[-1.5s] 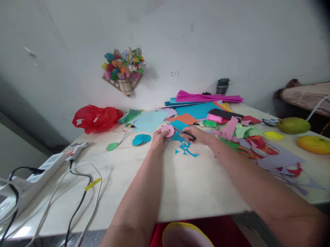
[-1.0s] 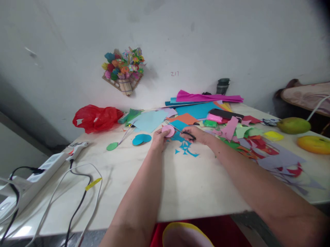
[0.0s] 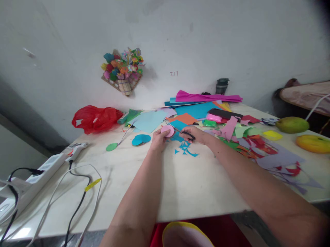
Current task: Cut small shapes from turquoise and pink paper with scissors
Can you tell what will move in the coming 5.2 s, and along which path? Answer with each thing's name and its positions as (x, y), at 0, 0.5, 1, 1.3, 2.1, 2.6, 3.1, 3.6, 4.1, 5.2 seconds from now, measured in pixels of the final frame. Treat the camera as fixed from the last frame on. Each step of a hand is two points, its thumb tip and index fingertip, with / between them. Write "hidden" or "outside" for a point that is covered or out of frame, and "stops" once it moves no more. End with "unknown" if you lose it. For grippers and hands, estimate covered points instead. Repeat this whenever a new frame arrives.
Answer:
pink paper circle: (168, 131) (166, 131) (166, 129) (167, 129) (171, 129) (171, 129) (172, 129) (172, 129) (171, 130) (175, 131)
black-handled scissors: (182, 132) (181, 132) (184, 131) (181, 137) (179, 141) stops
right hand: (178, 135)/(184, 137) (179, 134)/(182, 137) (179, 134)/(182, 134) (181, 140)/(181, 136) (176, 132)/(176, 131) (175, 133)/(176, 133) (175, 134)/(176, 134) (176, 133)/(175, 132) (175, 133)/(174, 132) (176, 130)/(181, 133)

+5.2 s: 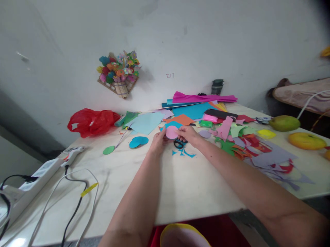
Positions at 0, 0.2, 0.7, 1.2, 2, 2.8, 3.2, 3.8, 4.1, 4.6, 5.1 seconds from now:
pink paper circle: (172, 132) (173, 130) (173, 128) (175, 128) (162, 128) (160, 127) (163, 128) (165, 127) (164, 127) (165, 127) (168, 127)
turquoise paper circle: hidden (172, 137) (174, 135) (141, 136) (146, 141) stops
turquoise paper sheet with cut edges: (174, 124) (174, 124) (174, 124) (174, 124) (173, 127) (174, 132) (176, 132) (177, 132) (177, 129) (181, 110) (178, 119)
left hand: (168, 127)/(171, 133) (167, 128)/(169, 132) (174, 133)/(169, 137) (143, 134)/(141, 132) (166, 128)/(164, 131) (161, 128)/(160, 129) (165, 129)/(163, 129) (168, 129)/(166, 129) (167, 129)/(166, 129) (168, 128)/(168, 128) (170, 129)/(169, 131)
right hand: (173, 131)/(178, 134) (173, 129)/(179, 134) (175, 127)/(178, 134) (176, 127)/(179, 134) (173, 136)/(175, 133) (185, 132)/(186, 127) (189, 132)/(189, 129) (185, 132)/(189, 132) (186, 125)/(188, 127) (197, 116)/(194, 113) (185, 121)/(184, 119)

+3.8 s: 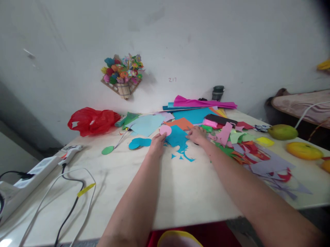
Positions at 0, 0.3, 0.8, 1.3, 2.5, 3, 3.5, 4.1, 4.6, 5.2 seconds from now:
pink paper circle: (166, 130) (165, 130) (166, 130) (169, 130) (172, 131) (174, 134) stops
turquoise paper sheet with cut edges: (177, 136) (177, 132) (182, 114) (179, 122) (173, 120) stops
left hand: (168, 132)/(167, 132) (168, 132)/(166, 132) (169, 131)/(168, 131) (170, 132)/(170, 134) (170, 132)/(167, 135) (169, 130)/(171, 135) (169, 131)/(171, 135) (171, 134)/(165, 139) stops
right hand: (185, 136)/(189, 136) (186, 129)/(188, 131) (197, 121)/(195, 117) (185, 125)/(184, 123) (173, 131)/(178, 130) (173, 131)/(180, 131) (172, 133)/(178, 130) (172, 133)/(177, 130) (170, 134)/(175, 133) (171, 133)/(177, 133)

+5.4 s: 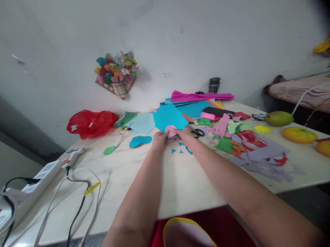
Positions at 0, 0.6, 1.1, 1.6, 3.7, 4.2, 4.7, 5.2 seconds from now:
turquoise paper sheet with cut edges: (170, 117) (169, 117) (169, 118) (169, 117) (168, 117) (169, 119) (167, 119) (159, 119)
right hand: (170, 129)/(176, 128) (169, 128)/(175, 128) (168, 129)/(174, 129) (168, 128)/(176, 129) (170, 127)/(174, 128) (170, 128)/(175, 125) (169, 128)/(174, 126) (196, 132)/(196, 130)

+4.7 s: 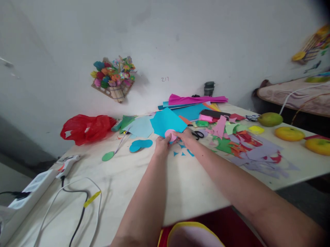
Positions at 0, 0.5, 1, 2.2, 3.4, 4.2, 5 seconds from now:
pink paper circle: (171, 134) (165, 133) (163, 133) (157, 131) stops
black-handled scissors: (196, 134) (194, 134) (194, 134) (180, 138) (170, 140) stops
turquoise paper sheet with cut edges: (168, 122) (159, 122) (156, 123) (148, 126) stops
left hand: (173, 133)/(169, 138) (167, 129)/(165, 134) (164, 129)/(163, 132) (157, 130)/(157, 134) stops
right hand: (170, 131)/(174, 129) (196, 134)/(196, 132) (196, 133)/(195, 131) (174, 143)/(179, 141) (162, 137)/(168, 142) stops

